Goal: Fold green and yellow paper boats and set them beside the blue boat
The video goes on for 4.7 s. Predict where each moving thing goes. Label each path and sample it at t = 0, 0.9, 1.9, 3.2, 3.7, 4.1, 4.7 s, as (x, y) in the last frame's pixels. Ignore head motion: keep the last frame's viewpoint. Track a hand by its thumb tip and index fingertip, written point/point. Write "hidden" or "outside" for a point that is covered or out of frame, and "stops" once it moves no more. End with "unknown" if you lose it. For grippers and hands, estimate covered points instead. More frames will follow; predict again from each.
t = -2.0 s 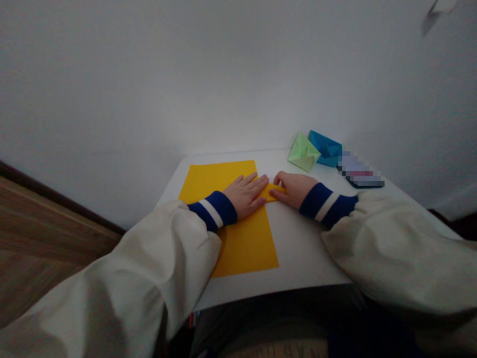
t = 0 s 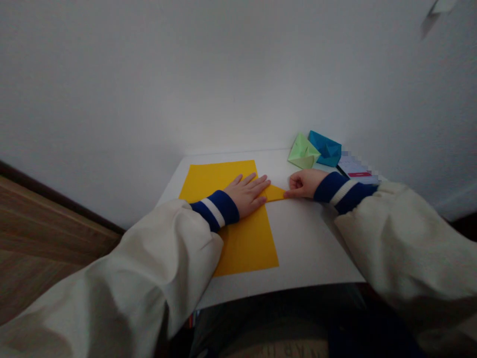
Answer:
yellow folded paper boat: (270, 193) (271, 189) (266, 194) (265, 190) (267, 186) (265, 171) (271, 164)
left hand: (266, 198)/(270, 181) (271, 197)/(271, 179) (242, 205)/(257, 191) (258, 199)/(262, 180) (259, 191)/(262, 184) (249, 181)/(257, 171) (275, 182)/(278, 162)
right hand: (282, 197)/(296, 193) (269, 197)/(282, 185) (293, 198)/(301, 195) (275, 196)/(280, 189) (271, 193)/(279, 187) (271, 178)/(274, 172) (265, 177)/(263, 155)

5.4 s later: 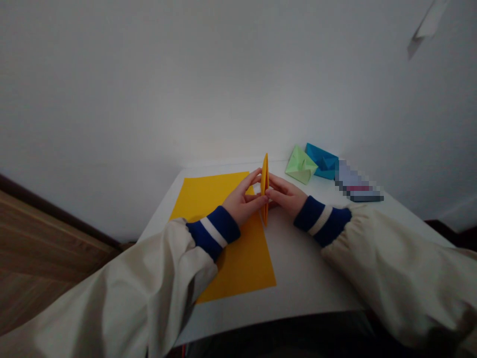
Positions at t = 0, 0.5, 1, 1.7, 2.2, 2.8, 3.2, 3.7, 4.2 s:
yellow folded paper boat: (265, 187) (265, 194) (264, 196) (261, 193) (263, 192) (262, 187) (262, 195) (262, 207) (265, 216)
left hand: (267, 198)/(260, 168) (254, 198)/(260, 170) (251, 197)/(259, 175) (249, 199)/(259, 177) (256, 186)/(261, 175) (264, 197)/(253, 170) (263, 191)/(263, 183) (259, 186)/(256, 192) (262, 191)/(255, 198)
right hand: (263, 192)/(255, 170) (273, 193)/(255, 177) (273, 190)/(256, 180) (273, 190)/(259, 177) (264, 191)/(259, 175) (261, 201)/(263, 168) (267, 186)/(262, 192) (265, 190)/(264, 200) (263, 192)/(271, 203)

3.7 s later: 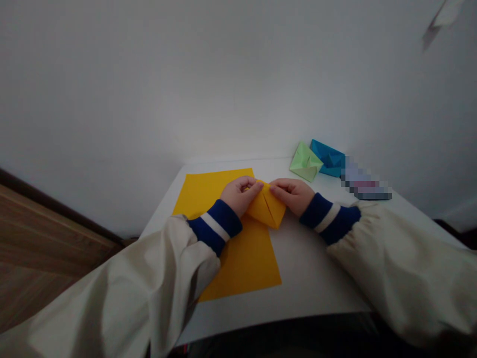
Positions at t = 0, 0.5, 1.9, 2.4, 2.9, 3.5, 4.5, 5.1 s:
yellow folded paper boat: (266, 205) (268, 214) (265, 188) (269, 179) (267, 176) (258, 180) (265, 199) (265, 183)
left hand: (263, 184)/(259, 189) (265, 188)/(258, 195) (261, 181)/(259, 186) (267, 191)/(260, 203) (260, 185)/(255, 201) (256, 176)/(257, 179) (257, 177)/(257, 192) (265, 183)/(267, 183)
right hand: (269, 187)/(268, 197) (267, 189)/(274, 201) (265, 193)/(268, 194) (267, 187)/(272, 196) (266, 188)/(272, 197) (267, 189)/(275, 204) (273, 179)/(277, 196) (274, 181)/(269, 179)

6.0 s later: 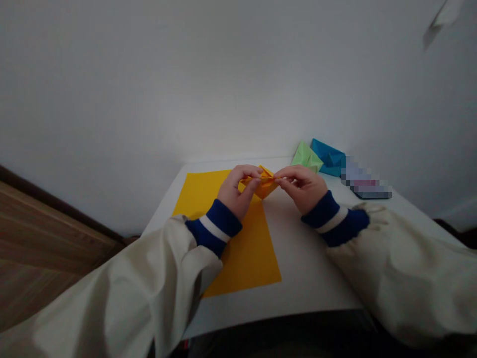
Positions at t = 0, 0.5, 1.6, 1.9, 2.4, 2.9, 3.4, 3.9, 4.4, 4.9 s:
yellow folded paper boat: (264, 182) (263, 187) (262, 186) (264, 194) (267, 196) (266, 194) (266, 197) (267, 202) stops
left hand: (259, 178)/(259, 178) (250, 172)/(248, 175) (225, 174)/(224, 174) (236, 179)/(243, 179) (254, 194)/(257, 188) (252, 196)/(245, 194) (246, 187)/(236, 195) (246, 191)/(235, 196) (244, 195)/(237, 191) (261, 203)/(264, 192)
right hand: (276, 179)/(274, 179) (282, 176)/(280, 175) (289, 171)/(295, 174) (290, 178)/(286, 178) (283, 190)/(274, 188) (283, 189)/(282, 188) (286, 185)/(290, 193) (286, 191)/(291, 196) (281, 197)/(291, 197) (273, 197)/(276, 192)

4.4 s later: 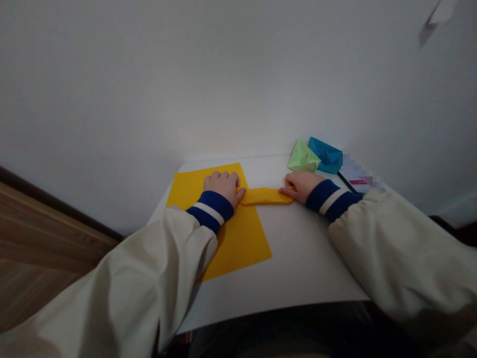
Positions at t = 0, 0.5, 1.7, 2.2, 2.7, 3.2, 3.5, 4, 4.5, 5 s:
left hand: (244, 188)/(237, 184) (261, 195)/(264, 185) (267, 197)/(261, 179) (260, 205)/(261, 185) (247, 207)/(258, 191) (254, 201)/(255, 183) (243, 192)/(246, 180) (233, 185)/(234, 185) (258, 199)/(253, 186) (255, 192)/(256, 187)
right hand: (279, 190)/(290, 190) (272, 189)/(275, 185) (262, 202)/(258, 184) (271, 209)/(261, 187) (287, 207)/(269, 190) (277, 200)/(267, 185) (287, 189)/(283, 179) (293, 184)/(295, 183) (282, 174)/(285, 182) (278, 190)/(267, 183)

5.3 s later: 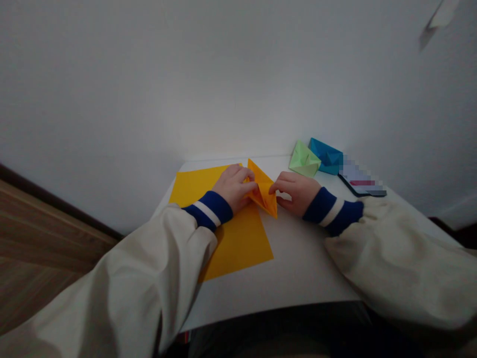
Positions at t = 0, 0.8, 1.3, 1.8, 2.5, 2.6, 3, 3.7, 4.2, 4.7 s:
yellow folded paper boat: (263, 189) (267, 163) (261, 156) (258, 166) (259, 169) (259, 170) (258, 171) (259, 172) (260, 172) (259, 178)
left hand: (253, 193)/(255, 192) (261, 174)/(259, 162) (264, 168)/(264, 155) (269, 176)/(268, 160) (271, 183)/(267, 161) (271, 183)/(266, 161) (272, 188)/(265, 160) (271, 185)/(271, 151) (268, 186)/(275, 170) (280, 193)/(276, 172)
right hand: (277, 199)/(270, 195) (273, 175)/(273, 160) (268, 180)/(266, 157) (268, 182)/(259, 168) (267, 186)/(269, 182) (267, 186)/(269, 182) (270, 185)/(270, 186) (270, 181)/(260, 158) (272, 182)/(266, 159) (268, 180)/(257, 159)

